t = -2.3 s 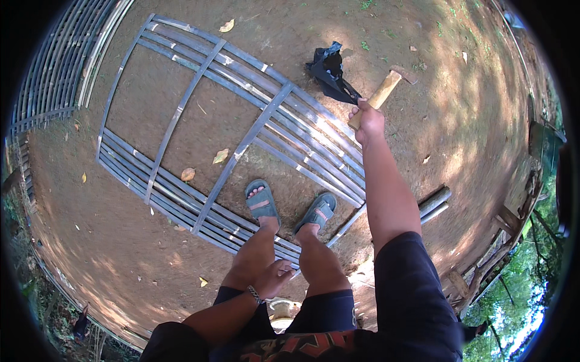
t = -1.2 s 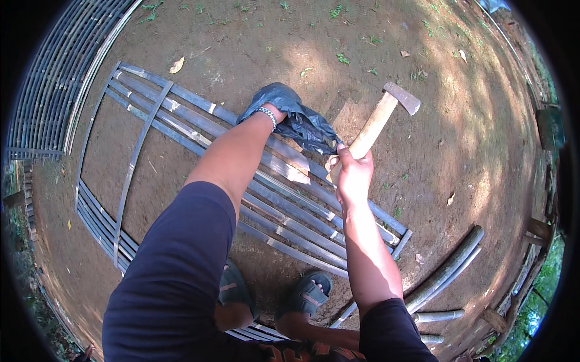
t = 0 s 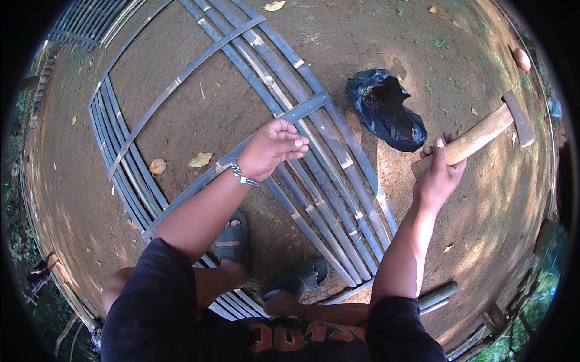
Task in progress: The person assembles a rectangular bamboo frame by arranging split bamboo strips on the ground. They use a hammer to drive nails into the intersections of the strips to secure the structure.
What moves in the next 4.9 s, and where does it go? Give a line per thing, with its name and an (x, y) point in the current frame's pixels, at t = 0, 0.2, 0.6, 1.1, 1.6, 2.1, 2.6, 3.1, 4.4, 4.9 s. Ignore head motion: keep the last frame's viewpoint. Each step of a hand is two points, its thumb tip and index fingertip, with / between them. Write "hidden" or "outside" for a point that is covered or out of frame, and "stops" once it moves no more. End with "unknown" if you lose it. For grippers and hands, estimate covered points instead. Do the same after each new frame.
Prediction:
wooden-handled hatchet: (480, 135) (431, 94) (311, 67) (312, 69) (305, 67) (305, 66) (305, 64) (304, 65) (299, 156) (303, 155)
small metal nail: (300, 137) (252, 138) hidden hidden hidden (264, 126) stops
left hand: (298, 138)/(298, 131) (251, 136)/(253, 133) (254, 122)/(251, 113) (256, 127)/(256, 113) (261, 127)/(263, 122) (272, 132)/(271, 130) (271, 131)/(271, 129) (272, 132)/(271, 132) stops
right hand: (439, 139)/(447, 135) (371, 126)/(388, 107) (293, 101)/(302, 93) (288, 96)/(298, 91) (286, 93)/(295, 91) (285, 94)/(295, 90) (285, 94)/(296, 90) (285, 94)/(296, 92) (306, 184)/(311, 165) (307, 184)/(312, 164)

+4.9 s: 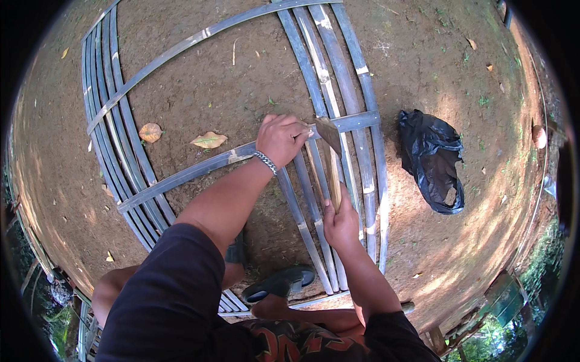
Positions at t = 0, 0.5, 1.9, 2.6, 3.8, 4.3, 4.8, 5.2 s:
wooden-handled hatchet: (333, 169) (327, 172) (338, 156) (336, 166) (340, 168) (353, 159) (376, 201) (359, 194)
left hand: (304, 133)/(303, 133) (305, 133)/(305, 133) (295, 120)/(277, 92) (298, 127)/(290, 98) (300, 124)/(292, 95) unknown
right hand: (329, 202)/(339, 182) (325, 205)/(334, 186) (333, 188)/(340, 174) (336, 199)/(345, 180) (338, 201)/(346, 187) (339, 196)/(347, 182) (335, 202)/(346, 192) (335, 206)/(341, 195)

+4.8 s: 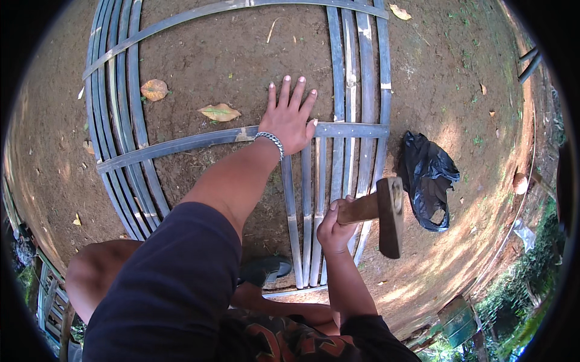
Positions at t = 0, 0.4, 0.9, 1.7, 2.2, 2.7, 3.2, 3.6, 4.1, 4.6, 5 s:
wooden-handled hatchet: (370, 208) (355, 198) (333, 169) (355, 173) (342, 185) (339, 195) (333, 197) (319, 194) (316, 191) stops
right hand: (331, 202)/(343, 194) (329, 205)/(337, 196) (325, 199)/(332, 188) (327, 200)/(333, 192) (310, 207)/(321, 207) (306, 213)/(316, 214) (302, 216)/(312, 216) (292, 218)/(302, 214) (294, 215)/(305, 211) stops

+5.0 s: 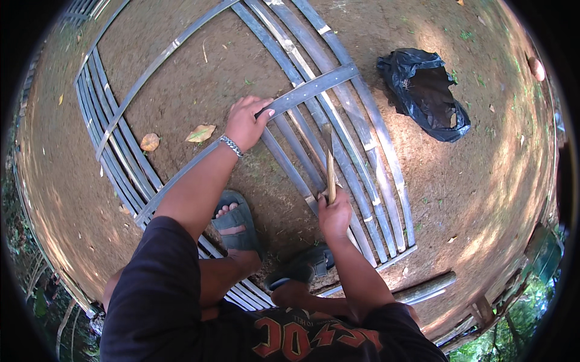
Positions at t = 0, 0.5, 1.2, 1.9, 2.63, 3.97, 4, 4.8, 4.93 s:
wooden-handled hatchet: (330, 165) (324, 166) (315, 163) (322, 162) (335, 163) (321, 49) stops
black plastic bag: (423, 92) (423, 92) (382, 73) (397, 81) (405, 79) stops
left hand: (269, 112)/(271, 101) (294, 82)/(294, 72) (394, 85)/(392, 78) (401, 78)/(404, 76) (263, 99)/(260, 96) (276, 108)/(278, 104) (276, 108)/(278, 104) (273, 111)/(275, 104) (272, 115)/(273, 109)
right hand: (321, 197)/(331, 188) (318, 194)/(327, 186) (312, 192)/(323, 183) (314, 193)/(325, 185) (321, 195)/(332, 188) (306, 96)/(325, 88) stops

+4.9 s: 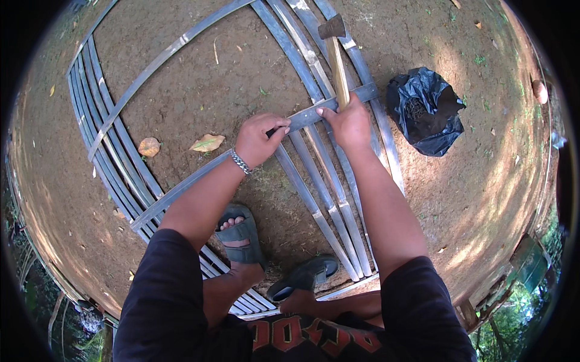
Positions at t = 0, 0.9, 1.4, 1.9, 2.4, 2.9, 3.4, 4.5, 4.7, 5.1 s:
wooden-handled hatchet: (337, 65) (334, 69) (335, 69) (336, 66) (340, 123) (325, 153) (328, 149) stops
right hand: (320, 112)/(342, 101) (317, 111)/(341, 99) (319, 111)/(341, 98) (320, 111)/(341, 101) (330, 164)/(340, 159) (314, 187)/(327, 178) (314, 185)/(328, 176) stops

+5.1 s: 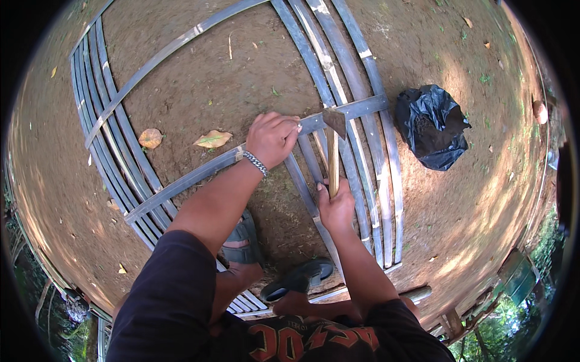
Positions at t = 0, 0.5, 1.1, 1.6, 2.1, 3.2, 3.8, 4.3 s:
wooden-handled hatchet: (333, 155) (331, 163) (327, 161) (324, 164) (359, 79) (344, 151) (343, 156) (359, 160)
left hand: (295, 129)/(294, 130) (297, 129)/(296, 129) (297, 130)/(295, 130) (295, 129)/(293, 129) (294, 132)/(295, 127) (275, 101)/(264, 86) (275, 100)/(266, 84) (278, 102)/(267, 82)
right hand: (320, 187)/(330, 181) (328, 198)/(338, 176) (330, 199)/(339, 175) (329, 199)/(338, 172) (332, 119)/(365, 96) (340, 186)/(348, 159) (341, 195)/(349, 169) (346, 196)/(354, 170)

